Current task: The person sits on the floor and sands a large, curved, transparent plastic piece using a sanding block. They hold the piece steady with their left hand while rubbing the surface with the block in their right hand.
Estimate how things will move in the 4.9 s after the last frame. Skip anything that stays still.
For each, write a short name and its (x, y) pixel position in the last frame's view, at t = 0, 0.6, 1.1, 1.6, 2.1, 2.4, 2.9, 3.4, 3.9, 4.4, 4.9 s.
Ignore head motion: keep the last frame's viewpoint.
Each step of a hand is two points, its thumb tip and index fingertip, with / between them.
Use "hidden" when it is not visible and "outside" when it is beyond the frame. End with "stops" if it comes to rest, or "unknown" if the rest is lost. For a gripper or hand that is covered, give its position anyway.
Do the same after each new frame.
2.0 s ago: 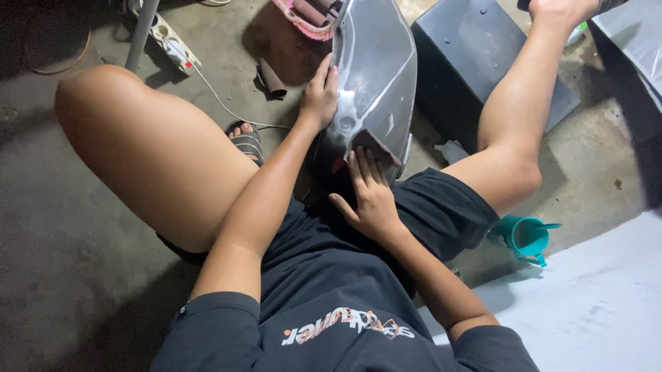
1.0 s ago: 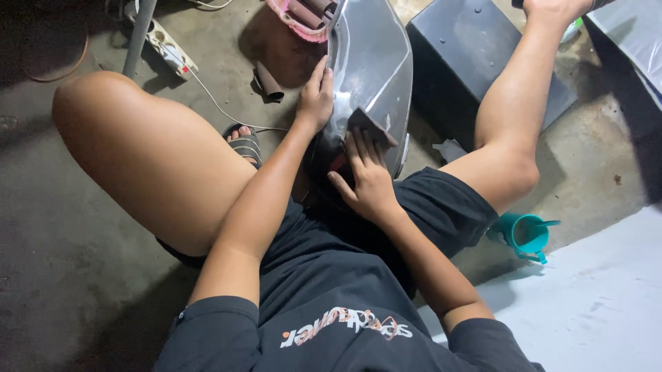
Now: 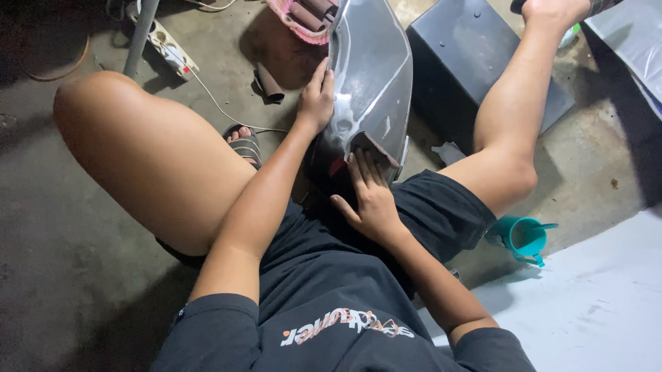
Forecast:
dark brown sandpaper piece: (373, 152) (371, 137) (370, 130) (368, 135) (372, 143) (397, 114) (378, 146) (366, 128) (374, 110) (389, 107) (388, 114)
right hand: (335, 197)/(353, 156) (334, 180)/(349, 139) (331, 174)/(349, 133) (330, 180)/(348, 137) (331, 189)/(349, 147) (364, 144)/(380, 112) (343, 187)/(358, 147) (328, 170)/(345, 131) (346, 141)/(354, 113) (348, 136)/(375, 106) (366, 144)/(371, 125)

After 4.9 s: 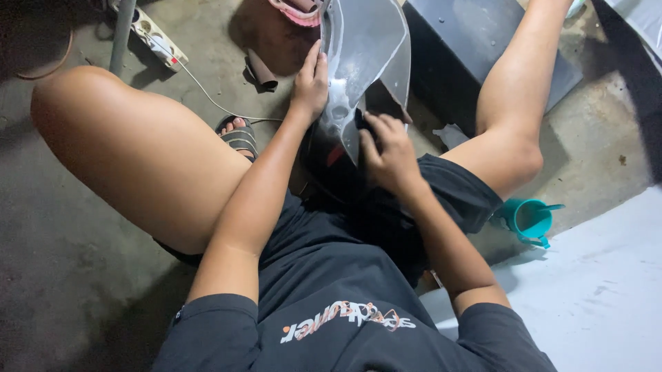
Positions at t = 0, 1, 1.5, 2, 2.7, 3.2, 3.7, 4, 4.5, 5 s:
dark brown sandpaper piece: (384, 103) (398, 83) (382, 103) (384, 97) (399, 75) (396, 91) (395, 96) (406, 75) (400, 87) (399, 91)
right hand: (363, 136)/(367, 116) (382, 82)/(401, 99) (359, 117)/(375, 124) (362, 115)/(380, 122) (391, 104)/(384, 96) (391, 127)/(378, 112) (382, 124)/(373, 111) (387, 103)/(383, 92) (381, 112)/(378, 101) (380, 114)/(377, 102)

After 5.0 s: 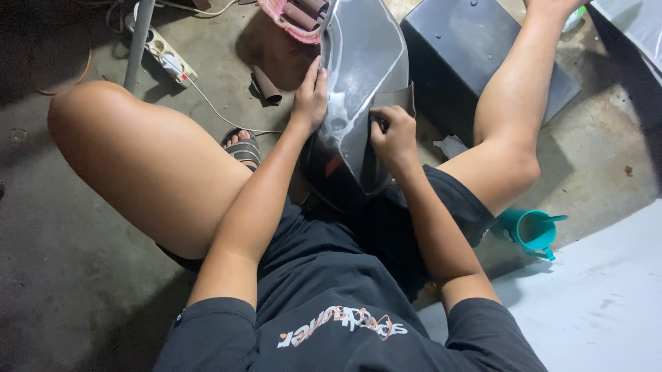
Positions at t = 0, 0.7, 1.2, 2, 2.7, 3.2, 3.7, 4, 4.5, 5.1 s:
dark brown sandpaper piece: (393, 101) (391, 103) (385, 109) (390, 101) (381, 129) (383, 128) (388, 122) (383, 128) (368, 146) (368, 143)
right hand: (375, 123)/(372, 112) (375, 132)/(371, 117) (374, 131)/(375, 106) (375, 88)/(383, 64) (363, 118)/(376, 93) (367, 118)/(381, 92) (371, 106)/(388, 86) (365, 116)/(381, 93) (345, 149)/(362, 121) (346, 146)/(363, 118)

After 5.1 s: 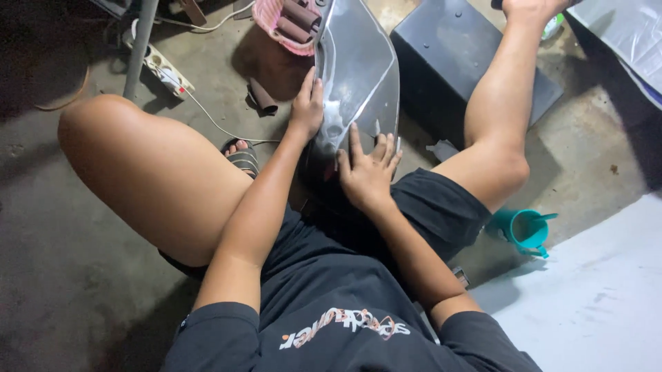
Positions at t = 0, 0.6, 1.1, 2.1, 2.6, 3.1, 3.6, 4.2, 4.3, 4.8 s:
dark brown sandpaper piece: (363, 148) (368, 144) (382, 127) (380, 132) (367, 146) (378, 131) (368, 145) (377, 131) (364, 146) (383, 131)
right hand: (341, 152)/(356, 124) (343, 146)/(356, 121) (357, 131)/(371, 109) (356, 133)/(370, 112) (340, 155)/(352, 129) (353, 131)/(368, 110) (342, 153)/(358, 126) (352, 131)/(370, 110) (339, 154)/(354, 126) (358, 126)/(376, 106)

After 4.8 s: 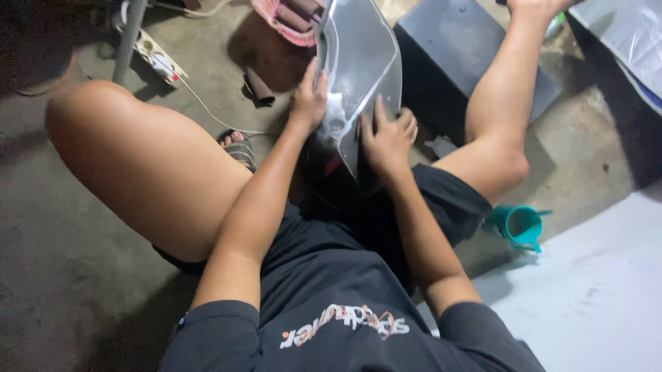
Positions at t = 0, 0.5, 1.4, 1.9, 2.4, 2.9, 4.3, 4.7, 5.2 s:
dark brown sandpaper piece: (386, 123) (385, 107) (386, 105) (384, 121) (384, 120) (388, 112) (394, 105) (385, 119) (393, 104)
right hand: (361, 117)/(380, 97) (361, 101)/(377, 81) (364, 100)/(381, 80) (361, 117)/(376, 92) (360, 115)/(375, 91) (365, 106)/(379, 84) (376, 97)/(388, 80) (366, 112)/(378, 89) (373, 93)/(386, 76)

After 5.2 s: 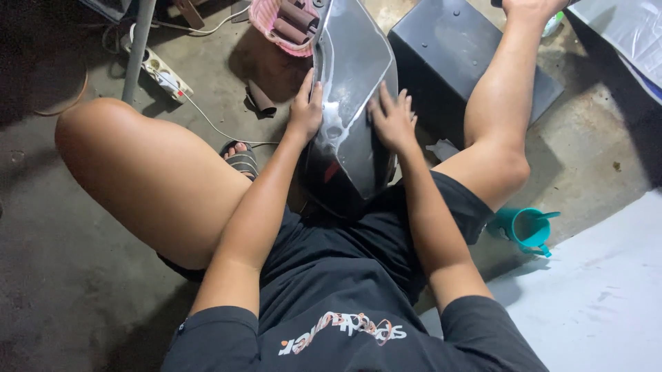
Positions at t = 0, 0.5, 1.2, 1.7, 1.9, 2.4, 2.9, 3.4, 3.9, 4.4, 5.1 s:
dark brown sandpaper piece: (390, 111) (393, 111) (380, 134) (387, 124) (368, 151) (380, 132) (367, 144) (366, 143) (371, 130) (370, 143) (377, 130)
right hand: (369, 101)/(383, 83) (375, 100)/(388, 85) (363, 126)/(373, 105) (366, 115)/(380, 96) (347, 152)/(359, 124) (359, 127)/(374, 104) (344, 145)/(357, 117) (344, 144)/(356, 118) (351, 129)/(364, 104) (351, 144)/(358, 118) (362, 124)/(373, 101)

